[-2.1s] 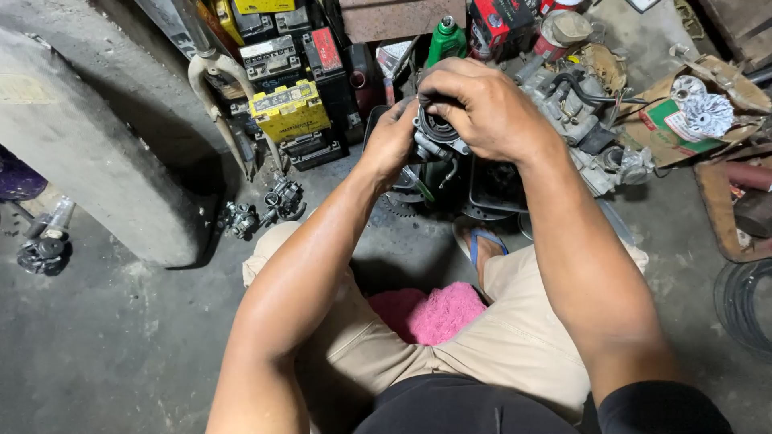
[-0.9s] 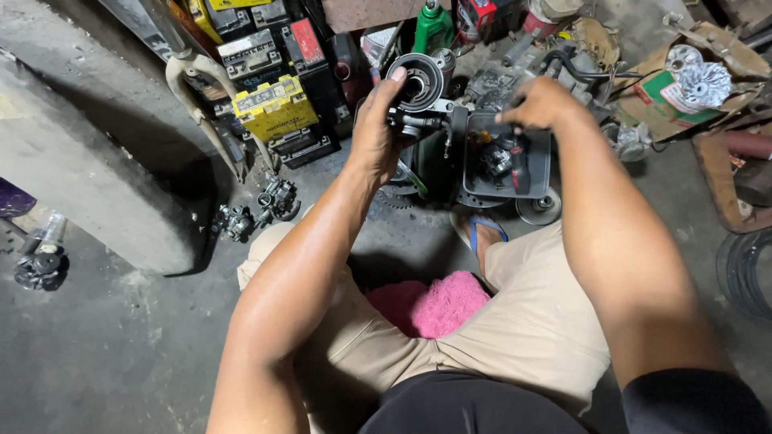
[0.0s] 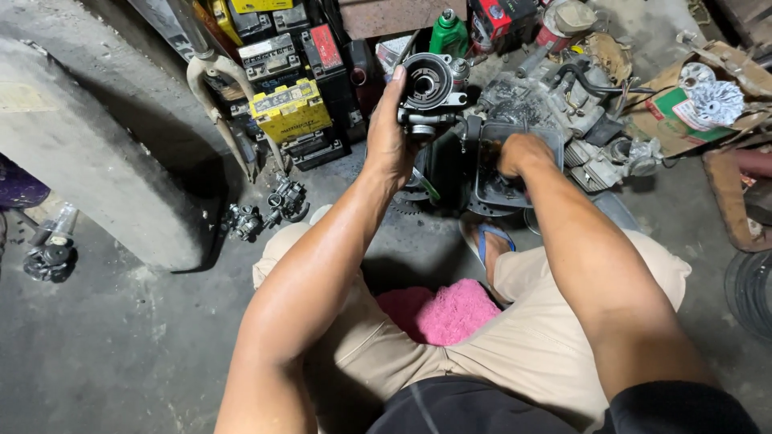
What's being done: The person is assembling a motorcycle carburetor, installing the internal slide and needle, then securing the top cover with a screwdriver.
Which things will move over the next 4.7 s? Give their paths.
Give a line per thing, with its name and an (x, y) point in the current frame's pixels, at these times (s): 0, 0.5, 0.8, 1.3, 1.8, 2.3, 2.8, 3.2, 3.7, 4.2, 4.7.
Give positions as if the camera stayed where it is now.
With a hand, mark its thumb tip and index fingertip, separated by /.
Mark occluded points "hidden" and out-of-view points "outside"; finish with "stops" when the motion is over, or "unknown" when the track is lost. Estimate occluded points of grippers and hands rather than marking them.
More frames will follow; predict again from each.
metal coil spring: hidden hidden hidden (540, 34) (448, 92) (431, 91) (421, 86) stops
left hand: (401, 71)/(423, 73) (394, 74)/(416, 79) (401, 76)/(420, 83) (409, 82)/(417, 81) (419, 87)/(423, 81) (422, 86)/(417, 82) (411, 80)/(412, 81) (407, 79)/(414, 78) (405, 76)/(417, 77) stops
right hand: (517, 168)/(514, 163) (505, 144)/(528, 143) (525, 105)/(554, 80) (536, 36)/(543, 29) (452, 92)/(462, 68) (433, 114)/(436, 66) (507, 145)/(521, 145) (495, 153)/(509, 155) (543, 145)/(551, 141) (520, 143)/(540, 150) (531, 138)/(546, 141)

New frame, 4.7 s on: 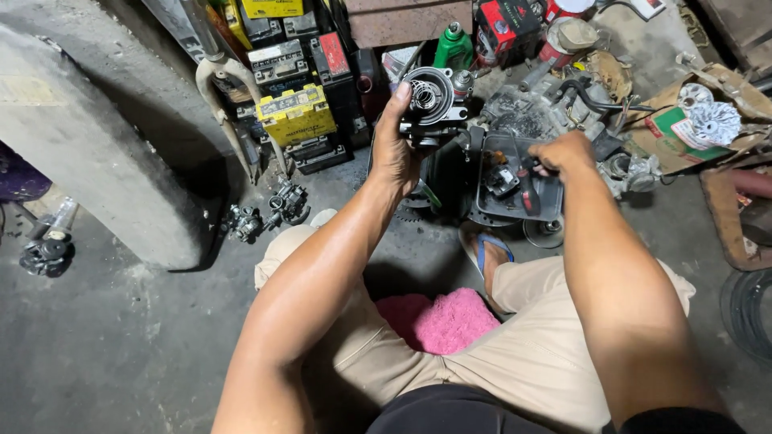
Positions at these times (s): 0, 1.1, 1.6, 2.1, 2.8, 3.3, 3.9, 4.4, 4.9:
silver carburetor body: (428, 108) (433, 108) (426, 127) (437, 117) (429, 123) (418, 120) (418, 119) (421, 106) (418, 110)
round black carburetor cover: (534, 162) (513, 59) (441, 90) (442, 76) (444, 89) (437, 86) (436, 94) (446, 103) (448, 106)
left hand: (411, 83)/(418, 80) (412, 88)/(427, 88) (416, 98)/(418, 94) (423, 94)/(425, 90) (399, 94)/(421, 86) (398, 106)/(405, 87) (379, 101)/(407, 85) (425, 99)/(416, 79) (449, 115)/(420, 83)
right hand: (533, 151)/(548, 155) (545, 32)/(484, 50) (430, 129)/(435, 54) (454, 83)/(440, 51) (406, 103)/(454, 63) (421, 103)/(442, 43) (395, 129)/(445, 57) (431, 120)/(463, 65) (426, 130)/(465, 44)

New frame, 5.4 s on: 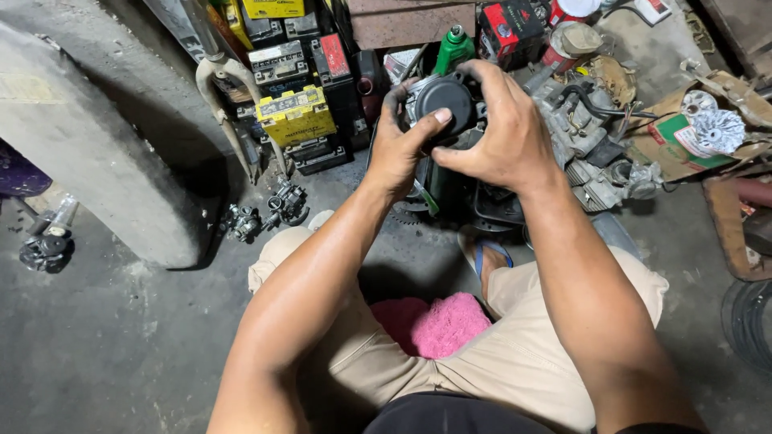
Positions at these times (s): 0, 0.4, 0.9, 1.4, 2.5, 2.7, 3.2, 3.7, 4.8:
silver carburetor body: (422, 111) (427, 111) (472, 121) (482, 122) stops
round black carburetor cover: (445, 106) (444, 95) (478, 99) (491, 101) stops
translucent gray plastic parts tray: (507, 199) (507, 199) (518, 184) stops
left hand: (443, 114)/(416, 83) (443, 101)/(414, 81) (481, 106)/(451, 87) (494, 107)/(460, 91) (491, 101)/(459, 89) stops
right hand: (439, 144)/(465, 67) (448, 146)/(496, 38) (520, 164)/(514, 159) (519, 192)/(520, 187) (506, 184)/(504, 175) (493, 191)/(494, 170) (486, 183)/(497, 154) (478, 196)/(486, 183) (522, 180)/(517, 177)

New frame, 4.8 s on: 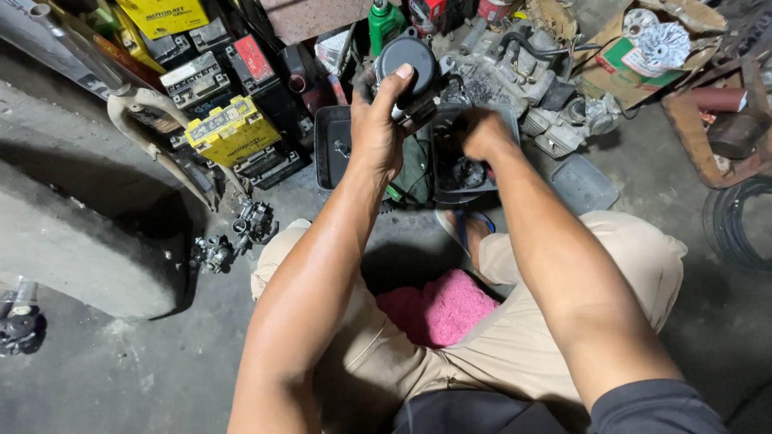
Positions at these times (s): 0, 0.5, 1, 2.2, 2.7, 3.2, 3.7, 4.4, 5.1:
right hand: (474, 144)/(470, 142) (469, 156)/(468, 150) (449, 145)/(450, 143) (443, 161)/(438, 152) (438, 174)/(435, 145) (440, 171)/(440, 150) (444, 170)/(446, 157) (447, 169)/(439, 153) (463, 123)/(459, 121)

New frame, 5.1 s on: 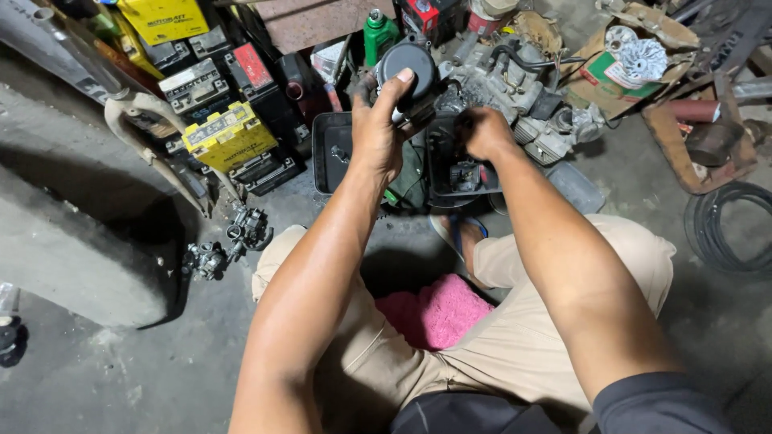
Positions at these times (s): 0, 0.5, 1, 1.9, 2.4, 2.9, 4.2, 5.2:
round black carburetor cover: (407, 74) (420, 71) (422, 71) (416, 73) (412, 73) (415, 75) (419, 70) (410, 77)
translucent gray plastic parts tray: (468, 153) (468, 154) (469, 157) (470, 153) (470, 153) (470, 153) (471, 149) (445, 157)
left hand: (404, 75)/(382, 70) (419, 72)/(402, 65) (423, 75)/(402, 69) (416, 76)/(390, 72) (413, 75)/(385, 71) (417, 77)/(390, 73) (418, 74)/(391, 69) (410, 79)/(383, 71)
right hand: (459, 128)/(454, 126) (465, 172)/(479, 169) (476, 149)/(482, 147) (435, 172)/(439, 166) (436, 167)/(441, 168) (467, 180)/(471, 172) (491, 131)/(484, 97) (454, 139)/(454, 141)

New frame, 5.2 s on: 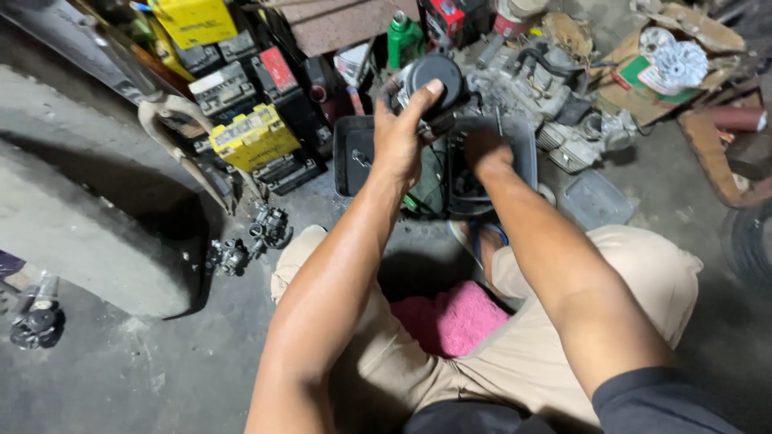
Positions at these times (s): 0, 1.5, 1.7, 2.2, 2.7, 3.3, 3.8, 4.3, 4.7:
silver carburetor body: (427, 106) (351, 77) (344, 91) (344, 101) (357, 111) (385, 137) (387, 150) stops
round black carburetor cover: (433, 83) (395, 84) (385, 96) (385, 107) (392, 113) (390, 122) (383, 126) stops
small metal screw: hidden (407, 52) (395, 67) (393, 78) (394, 78) (397, 91) (393, 98) (392, 101) (403, 102)
left hand: (433, 86)/(406, 77) (402, 105)/(305, 57) (401, 117)/(299, 80) (396, 127)/(301, 91) (399, 126)/(324, 93) (386, 125)/(373, 106) (367, 118)/(380, 110) (363, 113)/(388, 114) (370, 112)/(389, 115)
right hand: (476, 143)/(476, 145) (409, 57)/(416, 44) (389, 69)/(397, 54) (395, 84)/(405, 73) (397, 75)/(403, 76) (404, 87)/(395, 82) (400, 94)/(389, 87) (394, 100)/(393, 90) (403, 109)/(395, 86)

